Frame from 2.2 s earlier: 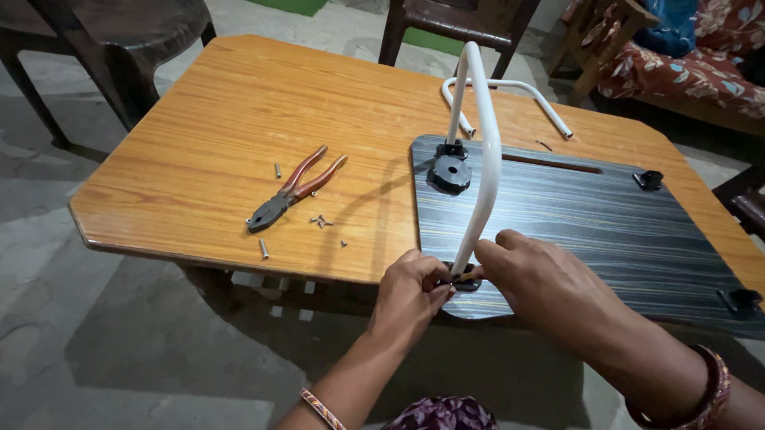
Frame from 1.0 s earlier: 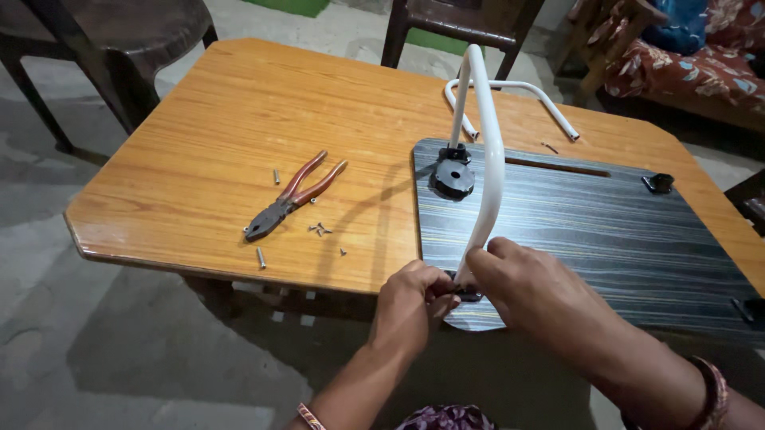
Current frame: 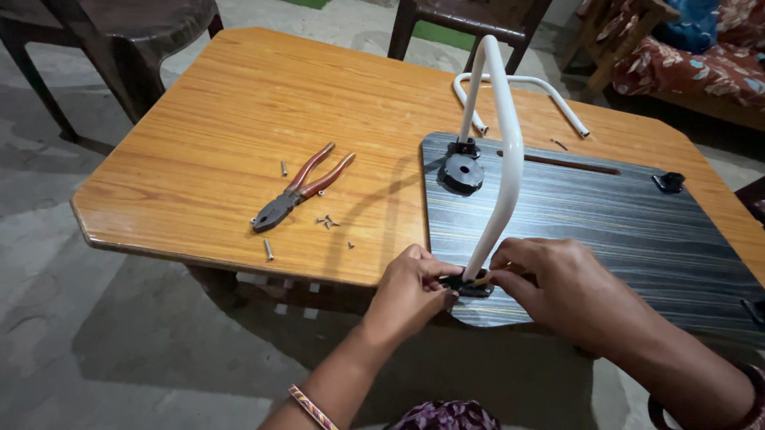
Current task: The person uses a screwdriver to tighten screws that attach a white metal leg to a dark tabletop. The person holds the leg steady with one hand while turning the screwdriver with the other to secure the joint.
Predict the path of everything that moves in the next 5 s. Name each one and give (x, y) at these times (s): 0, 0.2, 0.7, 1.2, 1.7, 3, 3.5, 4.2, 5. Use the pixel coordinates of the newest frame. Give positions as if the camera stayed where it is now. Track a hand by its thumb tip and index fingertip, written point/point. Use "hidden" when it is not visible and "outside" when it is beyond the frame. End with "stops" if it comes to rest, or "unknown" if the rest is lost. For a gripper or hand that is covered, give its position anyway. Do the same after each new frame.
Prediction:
left hand: (454, 296)/(462, 269) (453, 297)/(460, 274) (450, 299)/(462, 275) (459, 298)/(459, 286) stops
right hand: (487, 276)/(493, 270) (490, 279)/(494, 273) (493, 275)/(498, 271) (499, 279)/(507, 277) (492, 279)/(502, 272) (481, 286)/(472, 271) (490, 276)/(496, 270) (500, 289)/(489, 270) (477, 302)/(485, 271)

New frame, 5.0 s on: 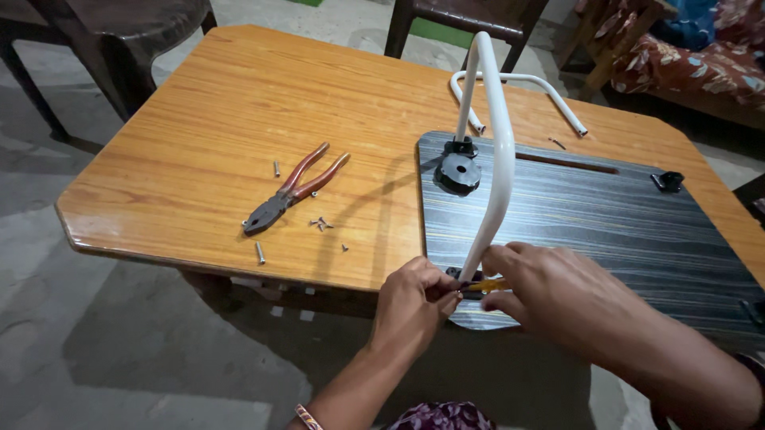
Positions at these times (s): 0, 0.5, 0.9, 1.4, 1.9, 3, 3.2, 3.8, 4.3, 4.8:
yellow screwdriver: (490, 284) (482, 292) (485, 288) (491, 293) (467, 289) hidden hidden (485, 294) stops
left hand: (456, 304)/(456, 292) (462, 301)/(458, 290) (456, 298)/(456, 284) (459, 299)/(448, 283) (457, 303)/(447, 286) (459, 303)/(452, 288) (458, 298)/(453, 282) (460, 301)/(452, 276) (459, 296)/(457, 268) (460, 299)/(453, 268)
right hand: (475, 309)/(483, 276) (482, 307)/(498, 296) (493, 301)/(513, 301) (491, 308)/(511, 307) (499, 297)/(482, 288) (491, 288)/(490, 279) (486, 291)/(492, 281) (497, 314)/(499, 303) (489, 290)/(489, 282) (509, 294)/(513, 295)

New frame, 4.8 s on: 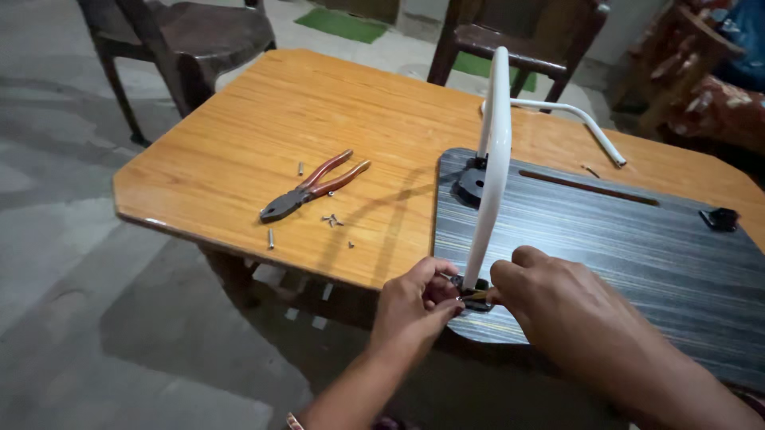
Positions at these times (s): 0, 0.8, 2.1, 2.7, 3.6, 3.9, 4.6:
right hand: (508, 300)/(513, 302) (483, 283)/(487, 274) (490, 293)/(507, 295) (494, 294)/(512, 297) (497, 294)/(507, 291) (490, 290)/(508, 290) (469, 279)/(494, 284)

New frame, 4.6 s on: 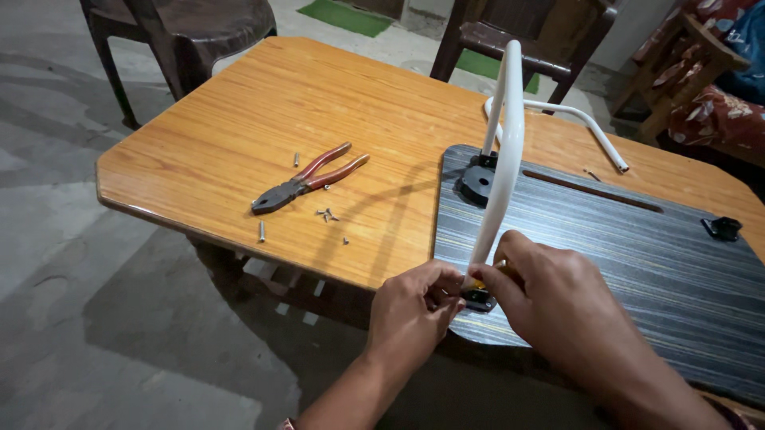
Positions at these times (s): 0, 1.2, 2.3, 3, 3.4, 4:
yellow screwdriver: (488, 277) (486, 281) (488, 283) (485, 277) (503, 264) (492, 281)
left hand: (465, 301)/(464, 279) (462, 302)/(460, 297) (458, 305)/(457, 294) (458, 308)/(456, 297) stops
right hand: (474, 274)/(500, 280) (485, 275)/(506, 284) (492, 258)/(494, 261) (478, 265)/(511, 283) (501, 274)/(502, 246) (491, 274)/(526, 279)

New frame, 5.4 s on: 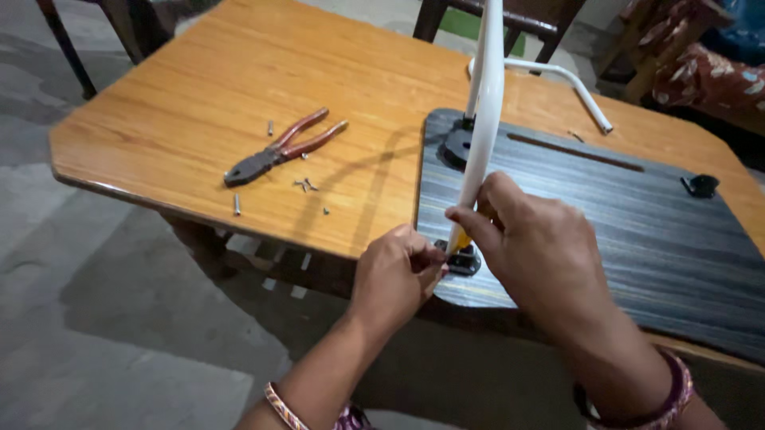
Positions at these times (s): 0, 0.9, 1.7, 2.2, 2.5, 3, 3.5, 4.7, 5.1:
yellow screwdriver: (464, 238) (474, 232) (475, 220) (472, 235) (468, 233) (467, 234) (463, 243) stops
white U-shaped metal leg: (491, 90) (493, 94) (446, 104) (448, 98) (413, 102) (346, 114) (349, 118) (530, 86) (528, 85)
left hand: (444, 266)/(434, 259) (445, 269)/(435, 262) (445, 275)/(435, 262) (447, 267)/(441, 260) (450, 274)/(441, 257) (442, 270)/(437, 262) (440, 274)/(437, 241) (445, 269)/(450, 221) (433, 270)/(443, 221)
right hand: (449, 212)/(487, 209) (484, 216)/(485, 195) (447, 230)/(475, 198) (463, 225)/(495, 223) (453, 225)/(503, 233) (457, 224)/(486, 219) (458, 225)/(475, 228) (451, 223)/(469, 225) (459, 226)/(474, 225)

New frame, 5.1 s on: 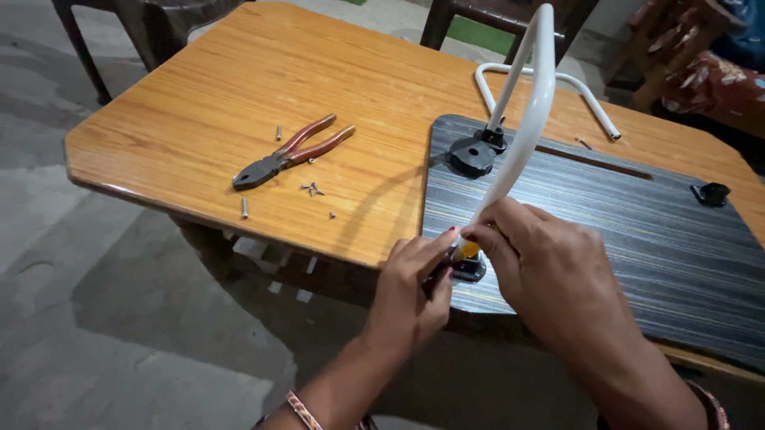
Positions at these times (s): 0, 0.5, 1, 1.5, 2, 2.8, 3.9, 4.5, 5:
yellow screwdriver: (471, 248) (473, 249) (473, 249) (479, 251) (475, 247) (480, 254) (469, 260) (488, 252) (483, 248)
white U-shaped metal leg: (544, 91) (543, 91) (531, 102) (519, 104) (520, 96) (500, 101) (551, 99) stops
left hand: (444, 274)/(455, 226) (443, 272)/(458, 218) (446, 271)/(459, 216) (441, 270)/(458, 217) (452, 274)/(460, 214) (455, 264)/(463, 215) (443, 258)/(466, 213) (441, 267)/(450, 214) (441, 264)/(440, 211)
right hand: (472, 231)/(487, 231) (477, 226)/(489, 227) (476, 234)/(476, 225) (483, 232)/(516, 240) (470, 239)/(508, 244) (489, 243)/(521, 259) (468, 255)/(506, 250) (491, 258)/(499, 242) (494, 254)/(498, 236)

